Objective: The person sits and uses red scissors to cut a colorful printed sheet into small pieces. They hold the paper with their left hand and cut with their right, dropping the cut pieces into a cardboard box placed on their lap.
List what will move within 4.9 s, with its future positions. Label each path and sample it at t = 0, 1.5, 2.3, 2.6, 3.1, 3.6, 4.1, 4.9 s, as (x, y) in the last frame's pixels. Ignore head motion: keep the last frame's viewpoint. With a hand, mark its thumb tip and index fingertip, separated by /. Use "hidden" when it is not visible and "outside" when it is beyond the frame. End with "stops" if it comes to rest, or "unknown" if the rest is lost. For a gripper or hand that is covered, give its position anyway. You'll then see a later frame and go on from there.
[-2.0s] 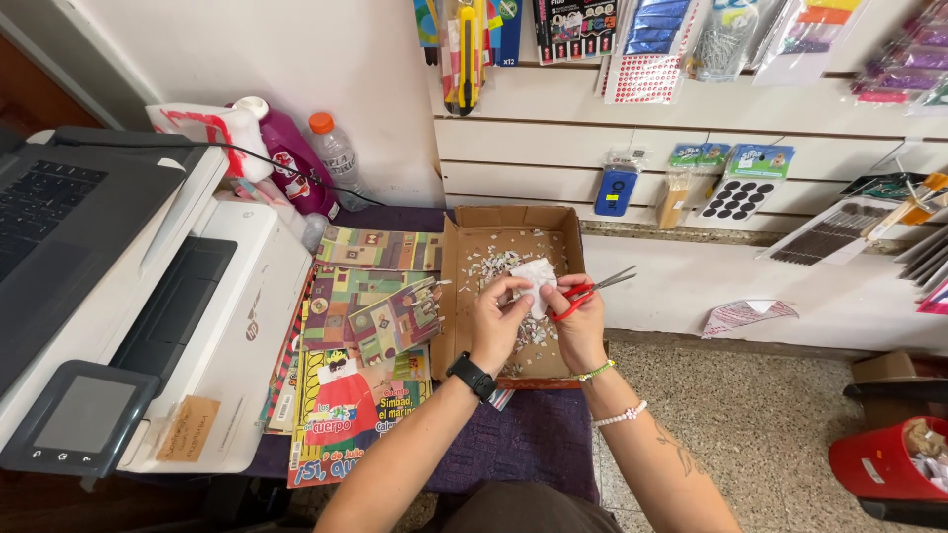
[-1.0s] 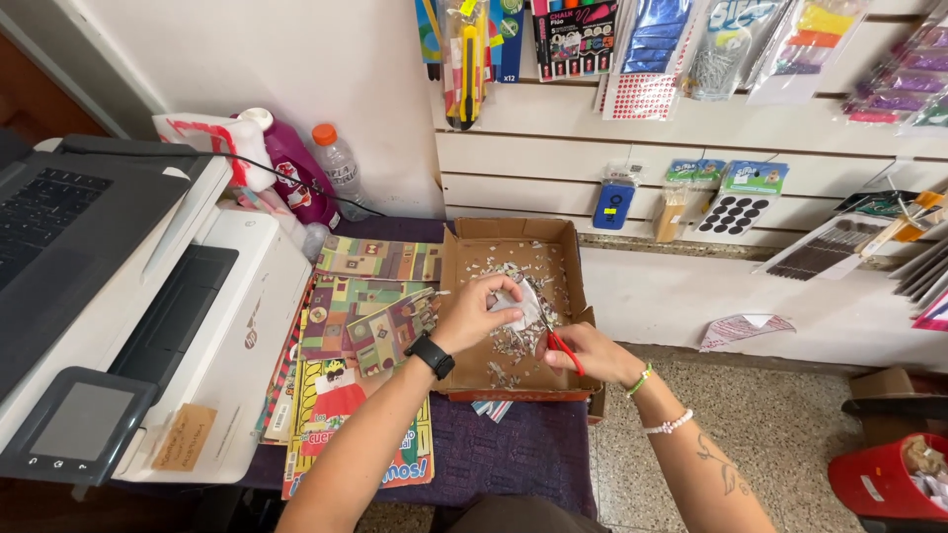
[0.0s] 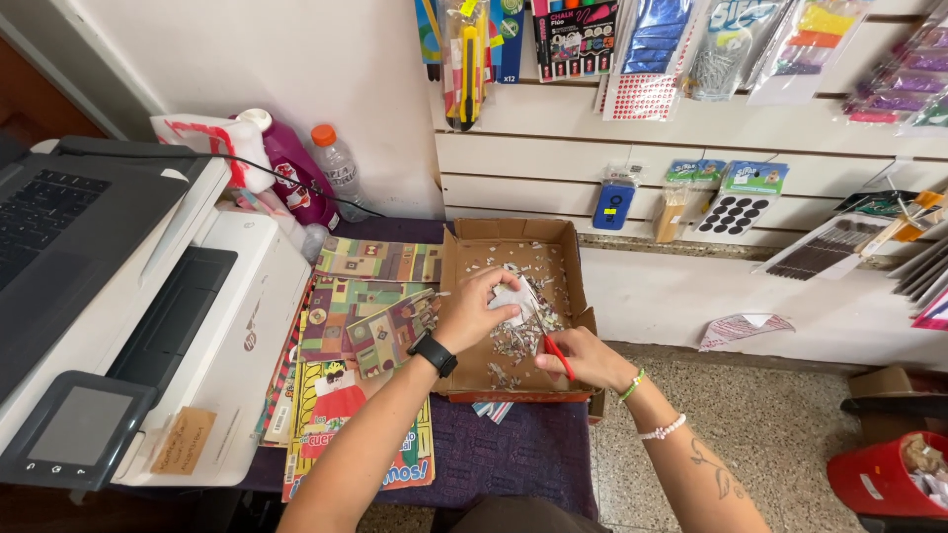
red-handled scissors: (548, 339) (539, 340) (542, 349) (538, 346) (539, 343) (566, 332) (563, 311) (537, 335)
right hand: (527, 362)/(550, 374) (521, 364)/(540, 375) (523, 372)/(538, 387) (520, 368)/(542, 377) (521, 369)/(540, 376) (533, 349)/(536, 337) (523, 312)/(538, 286) (515, 353)/(521, 350)

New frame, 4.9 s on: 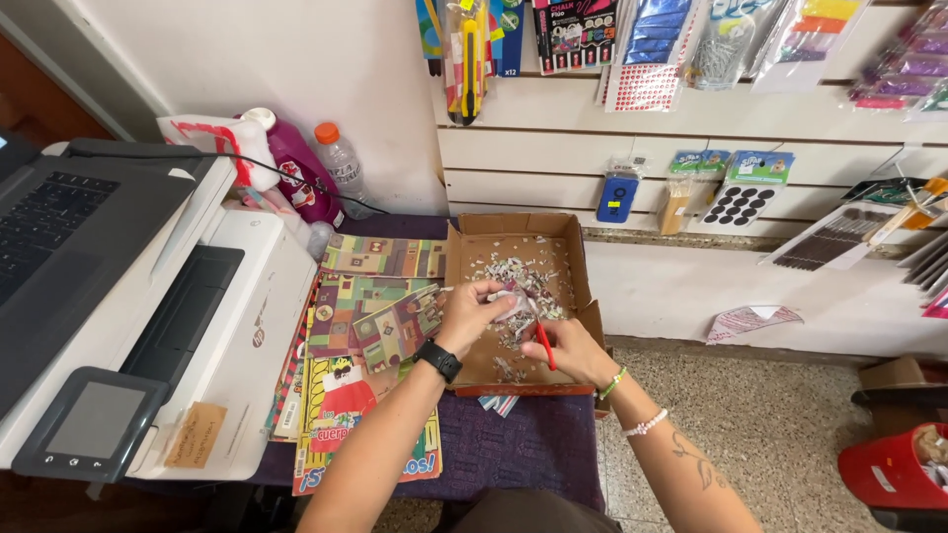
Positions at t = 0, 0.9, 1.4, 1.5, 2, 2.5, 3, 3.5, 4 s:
right hand: (519, 349)/(525, 346) (512, 353)/(523, 366) stops

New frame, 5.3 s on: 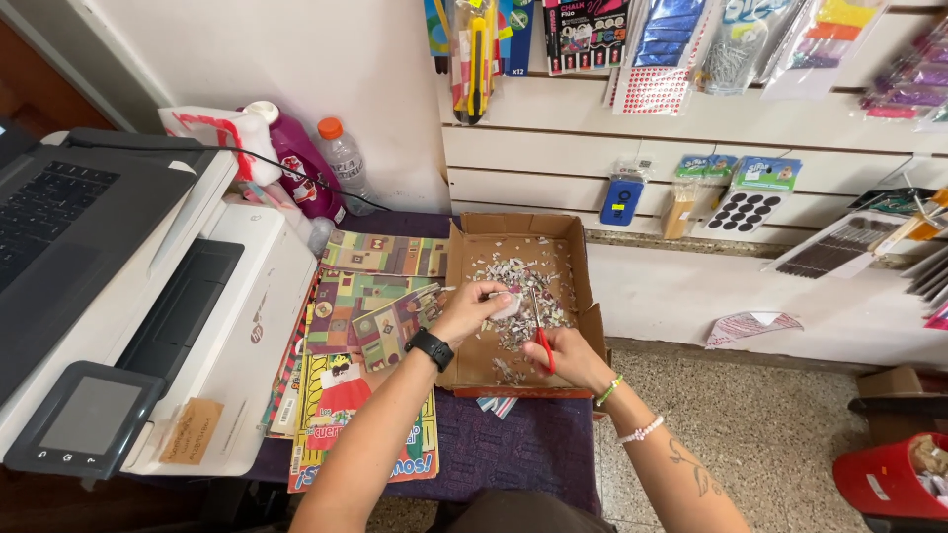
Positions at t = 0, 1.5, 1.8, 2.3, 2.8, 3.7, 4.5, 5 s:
red-handled scissors: (541, 335) (533, 335) (534, 335) (562, 312) (575, 301) (533, 333) stops
folded piece of printed paper: (507, 303) (514, 300) (515, 302) (519, 312) (532, 317) (517, 298) (518, 296) (514, 288)
left hand: (514, 296)/(515, 294) (516, 295)/(511, 294) (515, 292)/(510, 292) (521, 299)/(516, 298) (532, 355)/(532, 301) (519, 299)/(515, 292) (519, 293)/(516, 289) (511, 289)/(509, 283)
right hand: (519, 349)/(531, 367) (510, 347)/(522, 369) (513, 346)/(522, 366) (523, 322)/(525, 320) (533, 310)/(541, 306) (510, 345)/(521, 366) stops

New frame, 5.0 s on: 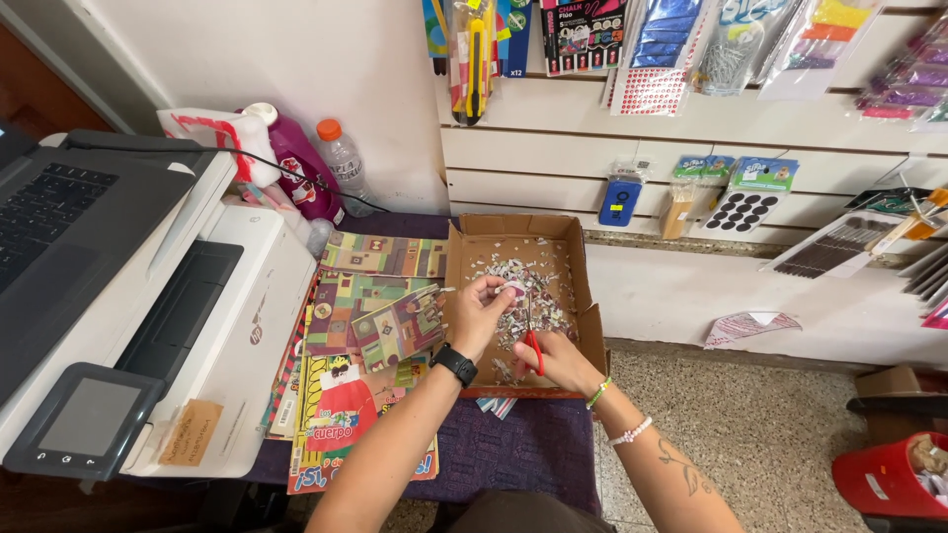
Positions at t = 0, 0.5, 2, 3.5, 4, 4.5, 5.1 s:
right hand: (509, 345)/(515, 364) (510, 349)/(524, 366) (516, 360)/(534, 373) (514, 339)/(525, 360) (510, 348)/(524, 364) (513, 356)/(529, 373) (509, 356)/(523, 374)

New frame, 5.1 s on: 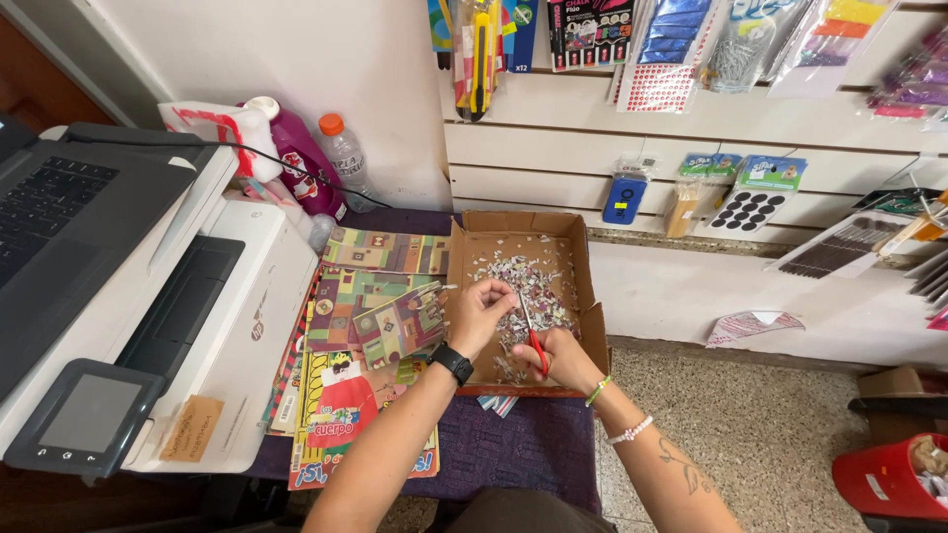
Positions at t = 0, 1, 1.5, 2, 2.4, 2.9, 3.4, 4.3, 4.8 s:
red-handled scissors: (532, 336) (535, 331) (588, 310) (607, 327) (562, 352) (596, 333) (596, 343) (557, 342) (554, 348)
left hand: (516, 295)/(515, 292) (524, 295)/(524, 291) (512, 281)/(507, 277) (534, 349)/(533, 349) (543, 311)/(542, 308) (490, 269)/(489, 271) (477, 305)/(478, 312) (505, 306)/(497, 313) (516, 305)/(506, 314)
right hand: (511, 353)/(525, 372) (514, 340)/(521, 362) (568, 311)/(563, 332) (587, 328)/(578, 343) (540, 363)/(549, 373) (572, 335)/(566, 357) (575, 347)/(569, 364) (539, 358)/(550, 366) (532, 363)/(542, 372)

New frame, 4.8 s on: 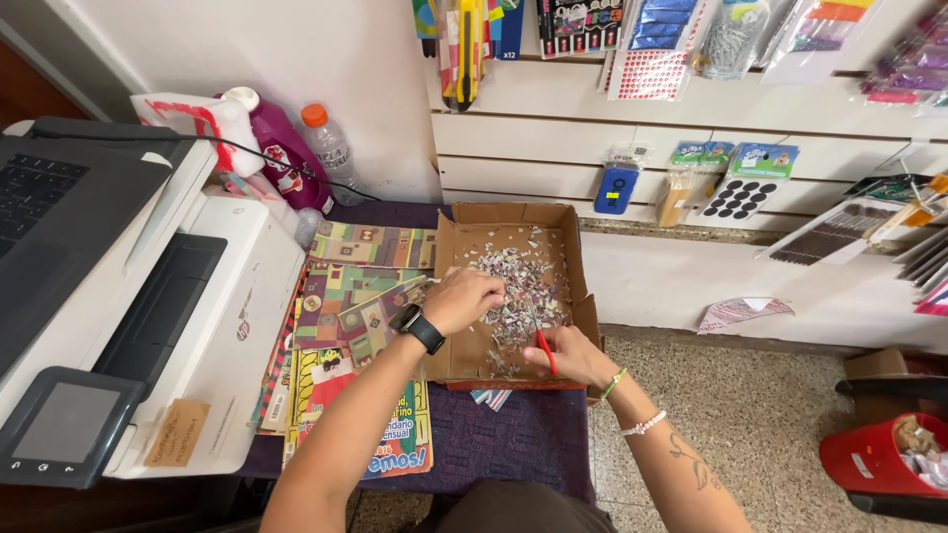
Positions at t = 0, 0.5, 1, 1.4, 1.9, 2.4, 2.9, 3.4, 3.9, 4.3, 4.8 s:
red-handled scissors: (542, 341) (531, 339) (566, 314) (579, 297) (536, 328) (532, 331) (594, 306) (618, 312) (641, 321) (551, 317) (538, 310)
small printed paper strip: (505, 298) (512, 297) (524, 308) (526, 306) (520, 292) (519, 293) hidden hidden hidden hidden hidden
left hand: (503, 298)/(494, 307) (508, 300)/(499, 308) (519, 307)/(514, 286) (515, 305)/(515, 294) (507, 293)/(507, 282) (509, 295)/(509, 283) (518, 317)/(507, 260) (488, 285)/(507, 264) (568, 306)/(561, 314) (534, 277)/(534, 269) (507, 272)/(515, 269)
right hand: (520, 356)/(531, 364) (513, 364)/(529, 371) (525, 324)/(528, 317) (532, 308)/(541, 293) (513, 344)/(519, 358) (511, 345)/(520, 360) (577, 305)/(565, 330) (599, 313)/(583, 330) (616, 321)/(605, 333) (532, 329)/(544, 339) (517, 329)/(532, 342)

